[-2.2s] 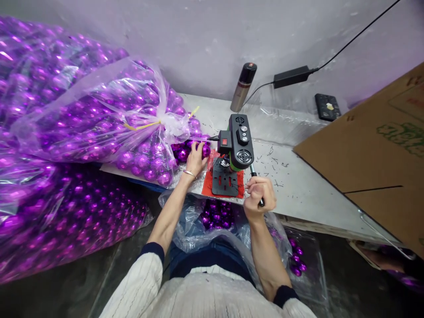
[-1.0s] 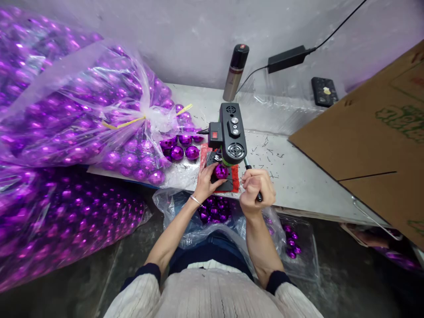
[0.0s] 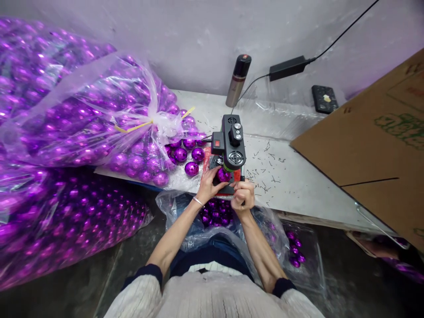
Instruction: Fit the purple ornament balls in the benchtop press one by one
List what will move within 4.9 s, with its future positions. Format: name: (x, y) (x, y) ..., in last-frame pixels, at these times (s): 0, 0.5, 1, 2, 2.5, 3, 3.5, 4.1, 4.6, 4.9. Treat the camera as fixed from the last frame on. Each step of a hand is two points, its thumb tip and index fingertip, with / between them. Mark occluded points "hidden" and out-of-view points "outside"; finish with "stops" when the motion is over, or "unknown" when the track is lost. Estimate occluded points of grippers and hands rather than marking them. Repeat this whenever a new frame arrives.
black press lever handle: (242, 194) (256, 190) (254, 189) (262, 185) (259, 187) (249, 194) (247, 194) (257, 187) (252, 189) (256, 187)
purple ornament ball: (224, 175) (227, 193) hidden hidden hidden hidden hidden hidden hidden hidden
purple ornament ball: (191, 169) (191, 169) (200, 170) (217, 172) (224, 175) (224, 174) (224, 175) (224, 188) hidden hidden
left hand: (229, 183)/(222, 167) (229, 211)/(222, 183) (206, 170)/(196, 160) (222, 178)/(216, 165) (228, 184)/(221, 166) (229, 184)/(220, 167) (228, 183)/(221, 166) (227, 198)/(221, 178) (208, 151)/(196, 146) (197, 155)/(200, 155)
right hand: (242, 195)/(235, 196) (252, 181)/(243, 190) (250, 183)/(241, 192) (257, 174)/(248, 187) (254, 179)/(246, 191) (245, 193)/(237, 196) (246, 194)/(237, 195) (252, 180)/(243, 188) (248, 184)/(240, 192) (253, 180)/(243, 190)

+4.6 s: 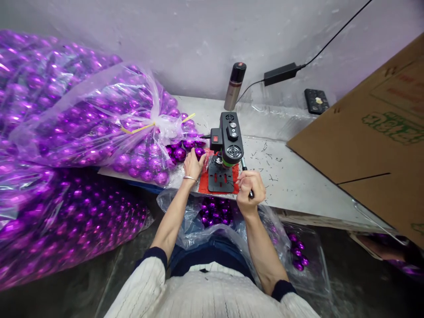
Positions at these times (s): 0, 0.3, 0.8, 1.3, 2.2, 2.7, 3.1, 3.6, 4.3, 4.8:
black press lever handle: (248, 184) (252, 181) (254, 180) (251, 184) (247, 188) (251, 183) (251, 183) (256, 177) (255, 179) (255, 181)
purple ornament ball: (199, 154) (200, 159) (219, 171) (222, 172) (222, 172) (218, 212) hidden hidden hidden hidden
purple ornament ball: (180, 155) (180, 155) (180, 155) (180, 155) (180, 155) (180, 155) (188, 151) (209, 168) (218, 170) (223, 171)
left hand: (207, 152)/(196, 147) (197, 155)/(200, 155) (223, 180)/(215, 167) (227, 181)/(221, 165) (227, 182)/(221, 166) (195, 166)/(187, 152) (194, 157)/(187, 147) (211, 171)/(206, 166) (221, 177)/(215, 166) (228, 180)/(221, 166)
right hand: (244, 178)/(237, 187) (248, 175)/(240, 184) (249, 172)/(241, 182) (245, 178)/(239, 186) (246, 184)/(237, 190) (246, 176)/(239, 187) (247, 176)/(240, 187) (252, 168)/(244, 183) (250, 170)/(243, 183) (248, 174)/(241, 184)

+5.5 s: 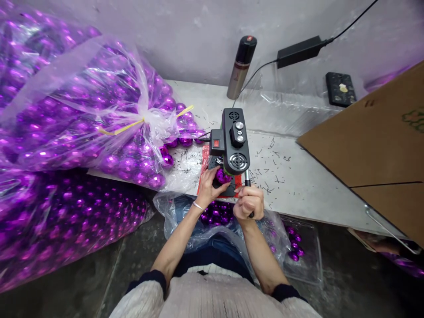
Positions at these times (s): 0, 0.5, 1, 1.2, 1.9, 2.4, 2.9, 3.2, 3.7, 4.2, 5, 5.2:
black press lever handle: (249, 201) (247, 198) (256, 197) (254, 198) (260, 196) (259, 198) (252, 200) (249, 200) (244, 201) (260, 198) stops
purple ornament ball: (223, 176) (223, 176) (223, 217) hidden hidden hidden hidden hidden hidden hidden hidden hidden
purple ornament ball: (186, 140) (186, 140) (186, 140) (185, 140) (205, 171) (224, 175) (223, 175) (224, 176) (224, 177) (223, 198) hidden hidden
purple ornament ball: (199, 138) (199, 138) (199, 138) (199, 138) (199, 138) (199, 138) (199, 138) (199, 138) (199, 138) (199, 138) (193, 148) (195, 165)
left hand: (229, 182)/(221, 168) (229, 180)/(221, 166) (212, 183)/(202, 162) (187, 147)/(188, 133) (207, 171)/(204, 163) (228, 183)/(222, 166) (229, 183)/(220, 166) (229, 183)/(221, 167) (229, 183)/(220, 167) (229, 213)/(217, 181) (194, 143)/(192, 141) (192, 159)/(195, 160)
right hand: (247, 203)/(237, 203) (245, 201)/(237, 202) (251, 190)/(242, 200) (249, 190)/(241, 200) (255, 187)/(245, 197) (250, 190)/(243, 198) (246, 196)/(238, 200) (245, 201)/(237, 201) (242, 201)/(234, 201) (254, 187)/(245, 199) (250, 192)/(242, 200) (253, 189)/(244, 199)

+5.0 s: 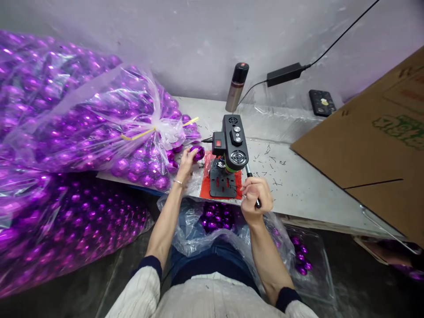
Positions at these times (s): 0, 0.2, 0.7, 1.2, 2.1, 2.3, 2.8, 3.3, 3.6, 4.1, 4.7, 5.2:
black press lever handle: (254, 193) (257, 191) (257, 191) (257, 191) (256, 192) (256, 192) (252, 195) (249, 196) (243, 197) (259, 189) (254, 191) (254, 192)
purple ornament ball: (197, 153) (199, 167) (219, 178) (223, 176) (219, 175) (224, 175) (224, 179) (225, 178) (224, 178) (227, 193) hidden hidden
purple ornament ball: hidden hidden hidden hidden hidden hidden hidden hidden hidden hidden (170, 155) (198, 173)
left hand: (197, 149)/(195, 147) (196, 162)/(199, 163) (223, 184)/(218, 169) (227, 183)/(221, 168) (224, 180)/(216, 169) (229, 182)/(221, 169) (229, 184)/(222, 170) (229, 185)/(223, 171) (229, 184)/(223, 171) (230, 204)/(226, 187) (175, 167)/(175, 157) (199, 172)/(199, 165)
right hand: (249, 186)/(242, 195) (251, 184)/(245, 194) (251, 184)/(243, 191) (249, 185)/(243, 192) (249, 186)/(242, 192) (249, 186)/(242, 193) (247, 191)/(240, 196) (247, 197)/(238, 198) (242, 197)/(235, 198) (254, 180)/(245, 190) (249, 185)/(242, 195) (248, 186)/(242, 194)

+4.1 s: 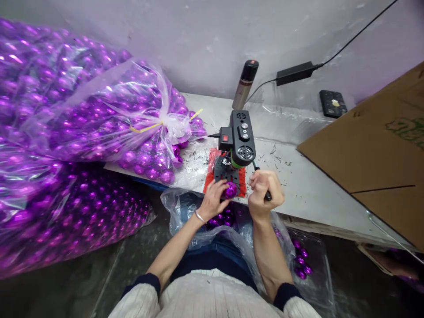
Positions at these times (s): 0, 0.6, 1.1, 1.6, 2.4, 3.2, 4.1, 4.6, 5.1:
black press lever handle: (264, 186) (258, 188) (258, 189) (259, 189) (265, 186) (253, 194) (263, 186) (257, 190) (267, 184)
purple ornament ball: hidden (176, 151) (202, 169) (212, 173) (227, 173) (229, 176) (228, 182) hidden hidden
purple ornament ball: hidden hidden (200, 165) (200, 165) (200, 165) (200, 165) (200, 165) (201, 164) (213, 171)
left hand: (233, 201)/(230, 184) (180, 162)/(179, 153) (204, 167)/(203, 162) (210, 170)/(211, 172) (233, 180)/(227, 167) (234, 182)/(228, 168) (234, 193)/(228, 175) (204, 170)/(202, 159) (210, 170)/(209, 164)
right hand: (259, 177)/(250, 187) (254, 182)/(246, 191) (253, 183)/(246, 190) (254, 182)/(246, 190) (259, 176)/(250, 185) (249, 193)/(242, 195) (258, 179)/(249, 189) (252, 185)/(245, 192) (263, 173)/(252, 185)

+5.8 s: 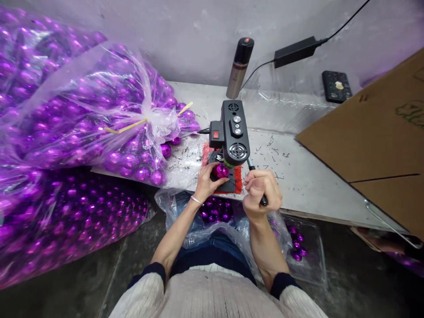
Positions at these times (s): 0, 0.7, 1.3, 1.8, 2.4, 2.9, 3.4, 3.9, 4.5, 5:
black press lever handle: (259, 189) (249, 193) (242, 194) (257, 189) (253, 189) (254, 189) (258, 188) (256, 190) (247, 192) (244, 193)
purple ornament ball: (222, 170) (224, 172) (224, 174) (226, 204) hidden hidden hidden hidden hidden hidden
purple ornament ball: (165, 151) (165, 151) (165, 151) (165, 151) (183, 156) (197, 160) (216, 168) (222, 173) stops
left hand: (228, 179)/(219, 164) (229, 181)/(222, 164) (228, 179)/(221, 164) (230, 212)/(225, 188) (181, 138)/(172, 132) (196, 157)/(196, 152) (221, 172)/(212, 161) (227, 179)/(220, 164) stops
right hand: (251, 180)/(243, 189) (244, 194)/(236, 195) (240, 193)/(232, 194) (250, 179)/(242, 189) (248, 182)/(240, 192) (248, 181)/(240, 190) (251, 179)/(242, 187) (248, 182)/(240, 189) (243, 193)/(236, 194) (240, 194)/(232, 195)

